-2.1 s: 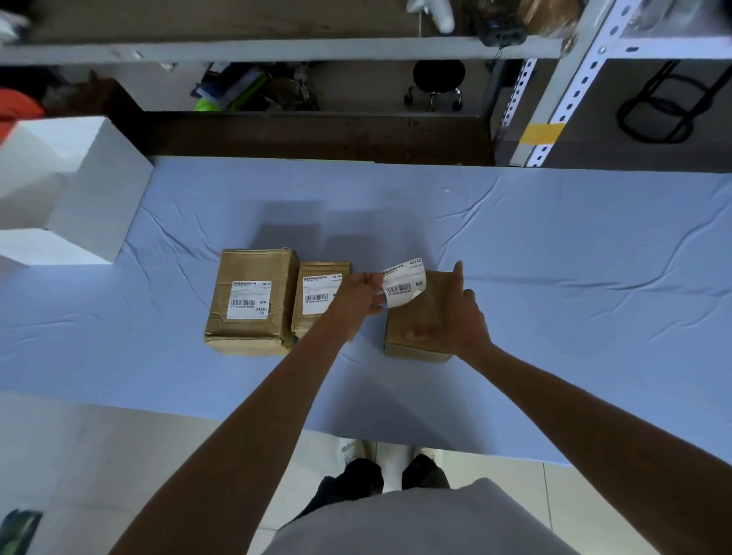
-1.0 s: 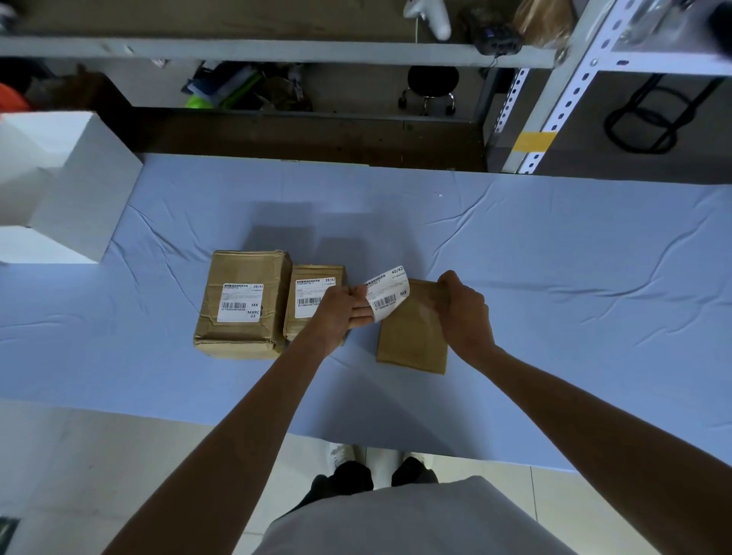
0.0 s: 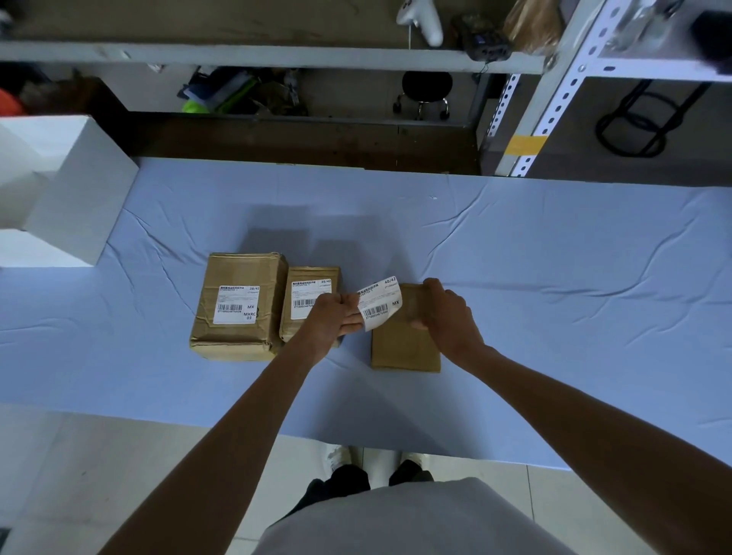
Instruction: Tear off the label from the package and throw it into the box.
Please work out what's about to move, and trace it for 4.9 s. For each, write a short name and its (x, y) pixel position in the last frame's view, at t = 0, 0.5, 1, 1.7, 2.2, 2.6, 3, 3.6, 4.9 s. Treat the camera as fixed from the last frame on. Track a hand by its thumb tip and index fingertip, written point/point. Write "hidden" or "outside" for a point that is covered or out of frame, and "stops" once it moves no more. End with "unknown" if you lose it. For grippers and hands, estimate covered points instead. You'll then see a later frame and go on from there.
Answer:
white barcode shipping label: (380, 302) (387, 306) (389, 300) (385, 293) (386, 284) (388, 274) (383, 276) (378, 275) (379, 270)
left hand: (358, 297)/(364, 306) (366, 298)/(371, 310) (366, 286)/(367, 292) (370, 285)/(367, 286) (388, 283)/(381, 273) (380, 267)/(375, 264) (377, 257)/(380, 267) (374, 261)/(378, 270) (369, 253)/(375, 257)
right hand: (414, 321)/(424, 291) (398, 328)/(430, 294) (427, 289)/(439, 275) (387, 305)/(386, 284) (393, 284)/(388, 284) (401, 277)/(393, 269) (388, 275)/(387, 271) (376, 267)/(377, 270) (387, 249)/(384, 258)

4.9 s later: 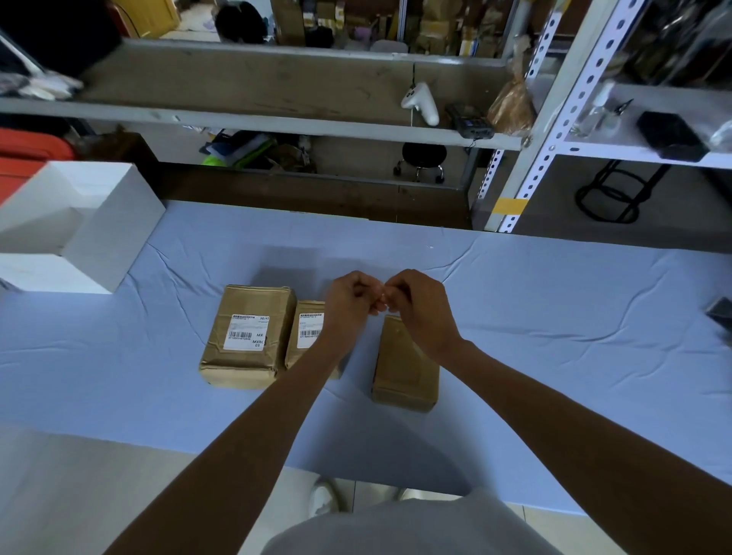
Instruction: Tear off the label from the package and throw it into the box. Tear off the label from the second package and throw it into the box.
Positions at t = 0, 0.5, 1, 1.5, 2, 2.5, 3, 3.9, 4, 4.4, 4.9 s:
white barcode shipping label: (383, 301) (379, 287) (333, 299) (185, 302) (93, 265) (43, 232) hidden hidden hidden hidden hidden
left hand: (375, 286)/(380, 290) (372, 280)/(378, 281) (323, 299)/(325, 296) (179, 302)/(181, 303) (85, 263)/(89, 268) (35, 230)/(42, 235) outside (3, 233)/(8, 231) (21, 238)/(25, 236) (148, 264)/(153, 260) (236, 290)/(235, 290)
right hand: (391, 282)/(387, 290) (385, 277)/(386, 273) (332, 308)/(335, 299) (185, 303)/(186, 300) (88, 268)/(91, 257) (44, 235)/(47, 227) (14, 223)/(14, 218) (26, 221)/(52, 208) (42, 223)/(71, 210) (171, 262)/(194, 237) (289, 299)/(313, 271)

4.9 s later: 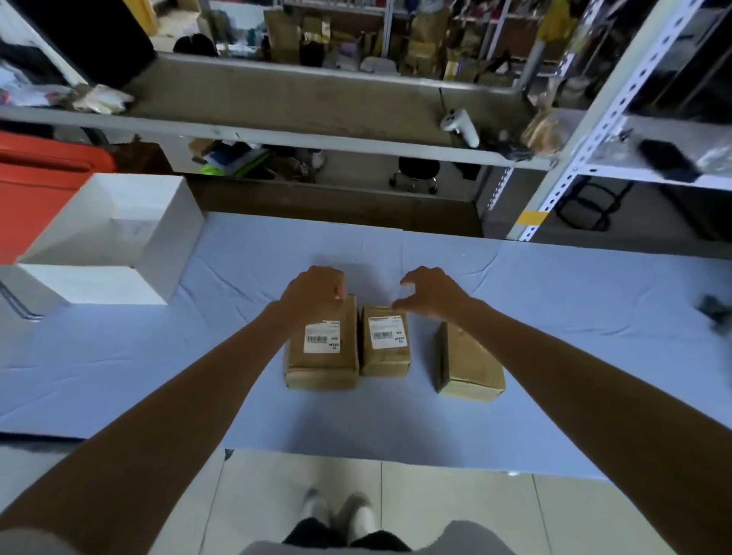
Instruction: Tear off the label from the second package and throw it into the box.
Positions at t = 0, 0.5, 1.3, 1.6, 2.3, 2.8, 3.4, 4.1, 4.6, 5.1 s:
small brown cardboard package: (385, 340) (385, 340) (385, 340) (386, 339) (413, 338) (431, 335) (425, 333) (417, 328) (415, 332) (414, 334)
white barcode shipping label: (388, 332) (388, 332) (388, 332) (388, 333) (414, 334) (433, 333) (427, 330) (418, 325) stops
left hand: (338, 297)/(339, 297) (363, 300)/(366, 300) (382, 316)/(384, 304) (376, 318)/(380, 307) (384, 308)/(385, 303) (418, 329)/(409, 321) (413, 326)/(406, 319) (407, 327)/(398, 314) (406, 333)/(401, 314) (406, 334)/(402, 318)
right hand: (389, 304)/(401, 278) (402, 309)/(413, 283) (425, 328)/(434, 309) (401, 336)/(411, 316) (420, 342)/(433, 325) (442, 341)/(453, 327) (436, 339)/(448, 331) (424, 353)/(430, 319) (430, 358)/(428, 317) (432, 360)/(429, 320)

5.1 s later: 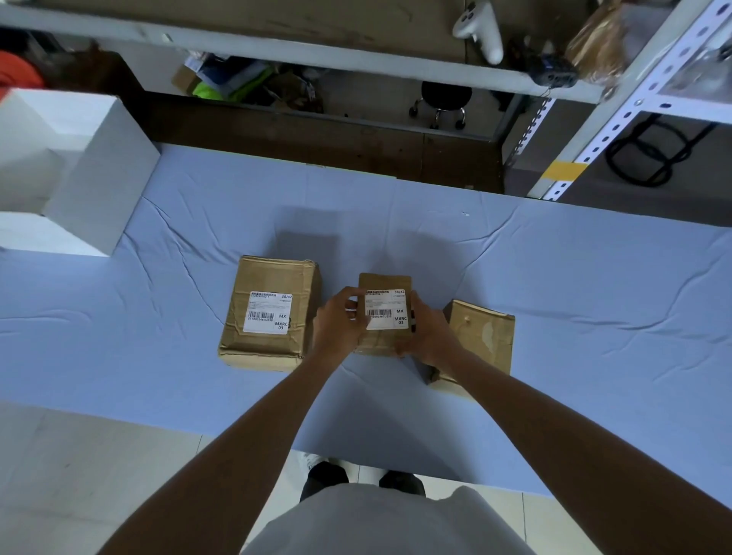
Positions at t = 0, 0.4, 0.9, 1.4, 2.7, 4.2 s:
left hand: (369, 318)/(366, 297) (367, 314)/(375, 303) (367, 317)/(366, 293) (369, 326)/(372, 315) (364, 288)/(357, 285) (368, 289)/(364, 292)

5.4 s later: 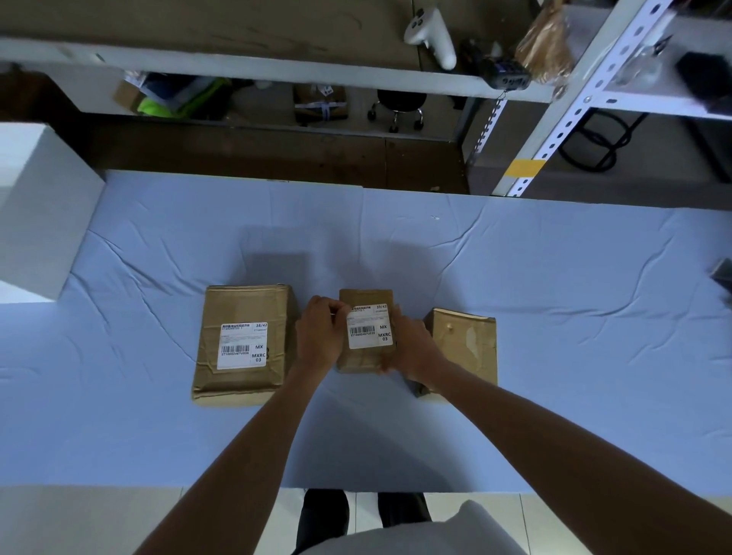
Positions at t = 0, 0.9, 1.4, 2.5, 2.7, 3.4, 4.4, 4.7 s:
left hand: (344, 304)/(341, 313) (346, 314)/(342, 309) (360, 317)/(349, 311) (355, 311)/(355, 316) (355, 312)/(355, 315) (359, 313)/(357, 315) (364, 319)/(364, 322) (361, 319)/(363, 322)

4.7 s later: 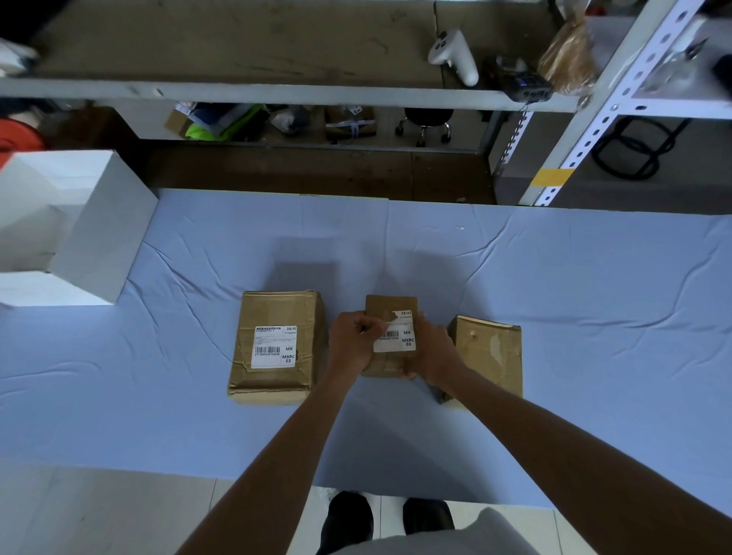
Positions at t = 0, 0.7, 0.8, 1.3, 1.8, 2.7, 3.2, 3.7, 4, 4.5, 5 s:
right hand: (403, 374)/(412, 320) (403, 369)/(410, 321) (403, 370)/(410, 322) (401, 367)/(408, 321) (401, 368)/(406, 325) (401, 370)/(401, 330) stops

